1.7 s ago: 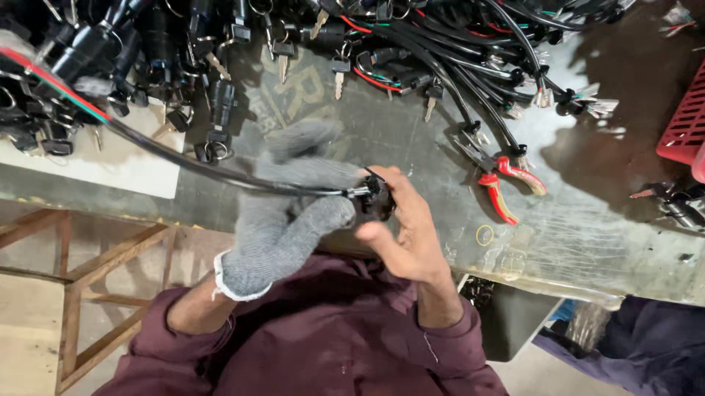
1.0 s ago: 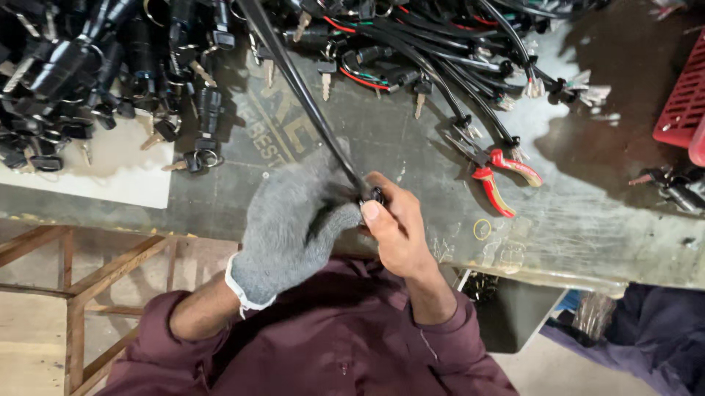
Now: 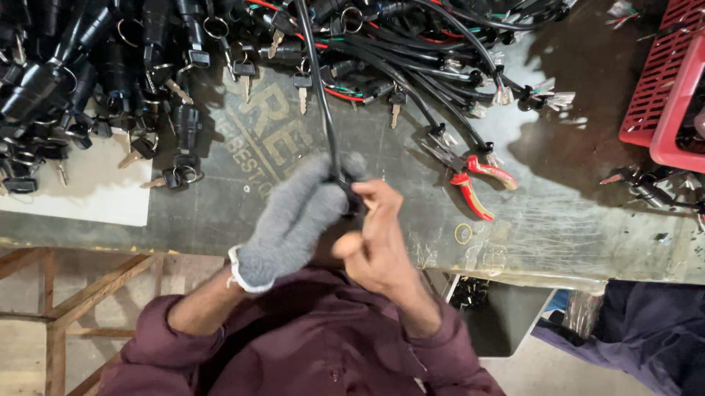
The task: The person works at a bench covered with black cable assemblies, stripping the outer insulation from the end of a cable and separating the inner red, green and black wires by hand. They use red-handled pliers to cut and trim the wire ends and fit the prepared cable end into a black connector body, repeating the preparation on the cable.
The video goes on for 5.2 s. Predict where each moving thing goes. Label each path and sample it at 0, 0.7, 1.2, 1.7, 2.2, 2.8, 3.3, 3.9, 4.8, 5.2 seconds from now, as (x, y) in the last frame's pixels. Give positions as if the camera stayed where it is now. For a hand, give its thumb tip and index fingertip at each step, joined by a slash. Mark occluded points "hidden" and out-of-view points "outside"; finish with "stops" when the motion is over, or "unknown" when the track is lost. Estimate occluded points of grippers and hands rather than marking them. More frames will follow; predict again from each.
red and yellow pliers: (467, 173) (395, 219) (371, 211) (368, 224) (359, 228) (357, 177) (385, 151) stops
black key switch with cable: (332, 137) (384, 188) (358, 192) (387, 176) (386, 177) (319, 136) hidden hidden hidden hidden
black key switch with cable: hidden hidden hidden hidden hidden hidden outside (345, 211) (441, 311) (354, 155)
left hand: (327, 193)/(342, 169) (322, 235)/(342, 199) (339, 263)/(336, 182) (325, 245)/(323, 190) (323, 243)/(328, 184) (296, 203)/(285, 142) (297, 156)/(273, 71) (322, 210)/(332, 197) (429, 343)/(427, 302) (327, 217)/(356, 205)
right hand: (361, 216)/(380, 182) (374, 213)/(376, 194) (347, 208)/(353, 188) (348, 219)/(366, 204) (338, 233)/(356, 215) (329, 193)/(361, 161) outside (374, 216)/(347, 230) (647, 290)/(510, 331) (466, 167)/(441, 150)

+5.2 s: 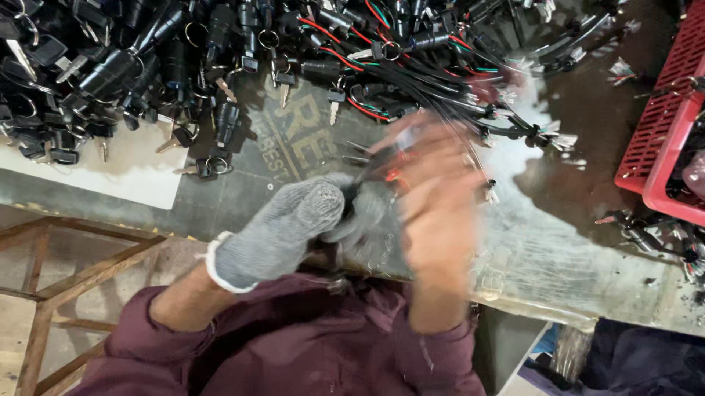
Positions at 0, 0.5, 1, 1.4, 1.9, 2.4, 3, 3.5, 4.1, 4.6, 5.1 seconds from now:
red and yellow pliers: (391, 168) (391, 168) (391, 168) (391, 168) (391, 168) (391, 168) (413, 232) (377, 224) (373, 231) (374, 242) (379, 239)
black key switch with cable: (374, 165) (277, 198) (286, 198) (306, 184) (304, 264) (339, 144) (395, 193) (381, 202) (384, 182) (396, 182) (405, 229)
left hand: (347, 216)/(373, 210) (337, 232)/(321, 175) (360, 231)/(345, 161) (362, 237)/(357, 210) (365, 277)/(382, 250) (355, 214)/(362, 180) (340, 250)/(357, 220) (339, 258)/(344, 191) (340, 245)/(339, 194) (338, 250)/(354, 206) (337, 293)/(355, 239)
right hand: (476, 189)/(454, 171) (367, 235)/(370, 199) (374, 242)/(369, 203) (377, 227)/(369, 206) (367, 251)/(355, 229) (373, 223)/(390, 191) (394, 231)/(387, 216) (349, 219)/(364, 207) (362, 231)/(379, 222) (347, 251)/(369, 229) (341, 243)/(356, 229)

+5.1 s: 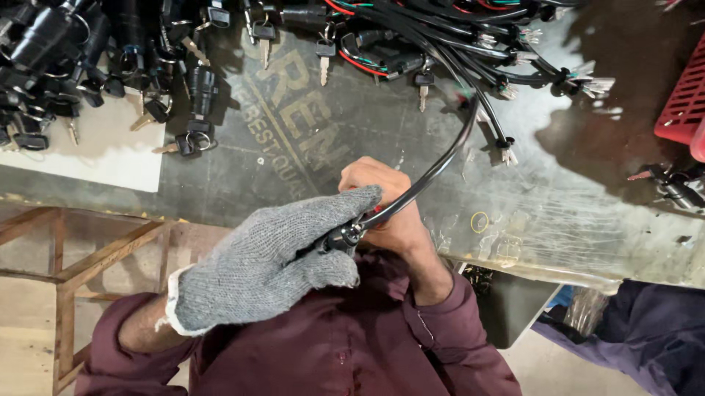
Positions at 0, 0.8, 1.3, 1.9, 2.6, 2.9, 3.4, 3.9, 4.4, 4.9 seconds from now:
red and yellow pliers: (377, 210) (397, 135) stops
black key switch with cable: hidden hidden (385, 147) (308, 220) (449, 256) (395, 199) (265, 189) (283, 157) (331, 127) (356, 130)
left hand: (331, 273)/(349, 212) (266, 98)/outside (359, 203)/(378, 201) (269, 194)/(296, 194) (425, 287)/(421, 248) (343, 202)/(375, 217) (342, 208)/(333, 176) (353, 211)/(344, 172) (368, 223)/(382, 169) (363, 199)/(374, 188)

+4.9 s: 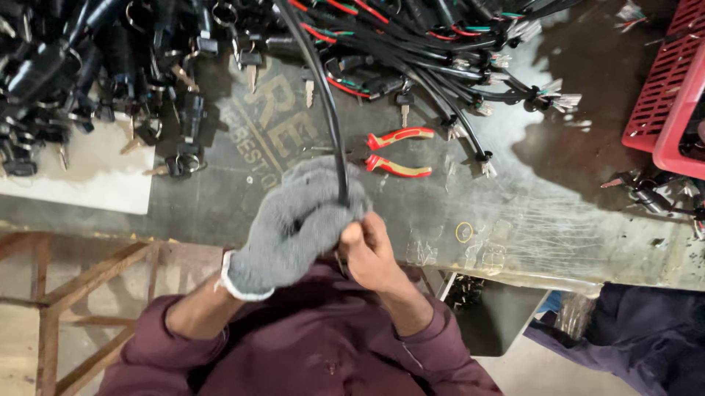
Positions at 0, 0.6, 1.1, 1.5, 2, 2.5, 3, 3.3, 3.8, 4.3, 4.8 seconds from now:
red and yellow pliers: (379, 153) (382, 159) (360, 205) (366, 200) (366, 216) (369, 221) (382, 221) (366, 205) (368, 210) (387, 165) (387, 165)
black key switch with cable: (336, 148) (357, 136) (379, 180) (364, 172) (377, 164) (394, 158) (398, 224) (394, 165) (384, 193) (275, 152) (109, 89)
black key switch with cable: hidden hidden hidden hidden hidden hidden hidden hidden hidden (363, 41) (381, 131)
left hand: (343, 216)/(354, 204) (314, 197)/(330, 173) (314, 230)/(317, 197) (330, 245)/(327, 168) (335, 243)/(324, 182) (311, 240)/(335, 186) (347, 277)/(364, 215) (338, 246)/(342, 181) (318, 249)/(326, 194) (241, 157)/(197, 67) (325, 199)/(300, 123)
right hand: (350, 221)/(338, 198) (365, 179)/(391, 153) (352, 207)/(352, 187) (350, 209)/(349, 182) (351, 219)/(358, 194) (349, 223)/(369, 210) (339, 221)/(362, 205) (350, 213)/(358, 192) (340, 212)/(359, 198) (352, 62)/(362, 28) (439, 130)/(428, 117)

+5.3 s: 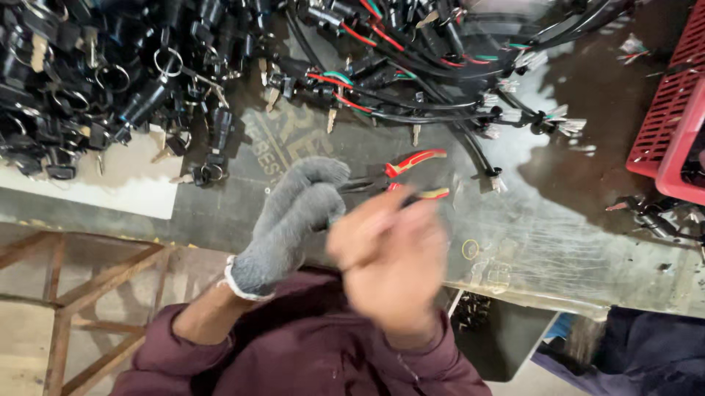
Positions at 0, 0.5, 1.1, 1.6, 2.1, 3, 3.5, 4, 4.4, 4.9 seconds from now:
red and yellow pliers: (397, 179) (397, 179) (397, 179) (397, 179) (397, 179) (397, 179) (397, 179) (397, 179) (397, 179) (391, 228)
black key switch with cable: (358, 215) (322, 215) (470, 309) (298, 206) (285, 217) (313, 167) (307, 186) (359, 180) (313, 142) (398, 190)
left hand: (335, 210)/(351, 194) (303, 228)/(318, 198) (408, 323)/(410, 298) (362, 213)/(349, 184) (357, 242)/(344, 188) (353, 217)/(344, 166) (358, 249)/(369, 205) (366, 253)/(373, 239) (318, 196)/(331, 168) (341, 233)/(362, 206)
right hand: (400, 220)/(364, 233) (339, 255)/(362, 239) (639, 310)/(596, 306) (365, 231)/(368, 207) (374, 226)/(371, 200) (363, 223)/(361, 194) (361, 236)/(353, 225) (361, 248)/(353, 207) (355, 223)/(388, 163) (377, 221)/(374, 206)

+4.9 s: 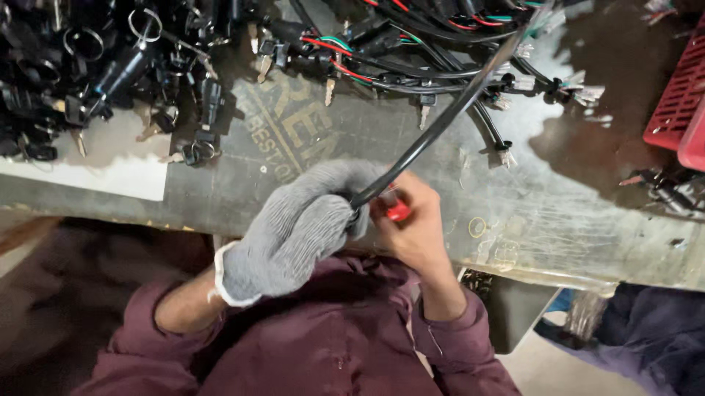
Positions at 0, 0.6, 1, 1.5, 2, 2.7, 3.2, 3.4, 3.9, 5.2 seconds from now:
red and yellow pliers: (393, 206) (379, 194) (376, 208) (374, 214) (379, 220) (408, 161) stops
black key switch with cable: (402, 163) (387, 164) (392, 160) (407, 160) (400, 207) (214, 106) hidden hidden hidden hidden
black key switch with cable: (374, 61) (374, 61) (374, 61) (374, 61) (374, 61) (367, 60) (370, 89) (416, 72) (401, 150) (351, 188)
left hand: (340, 210)/(363, 181) (349, 240)/(342, 161) (344, 230)/(343, 168) (325, 218)/(345, 174) (346, 272)/(362, 204) (259, 123)/(242, 38) (319, 100)/(330, 34) (344, 146)/(344, 73) (353, 156)/(356, 97) (309, 178)/(306, 142)
right hand: (379, 198)/(375, 182) (367, 201)/(365, 176) (354, 201)/(365, 187) (357, 219)/(372, 202) (328, 213)/(362, 204) (366, 65)/(368, 43) (366, 95)/(377, 77) (423, 83)/(429, 60) (427, 153)/(426, 137) (359, 202)/(367, 199)

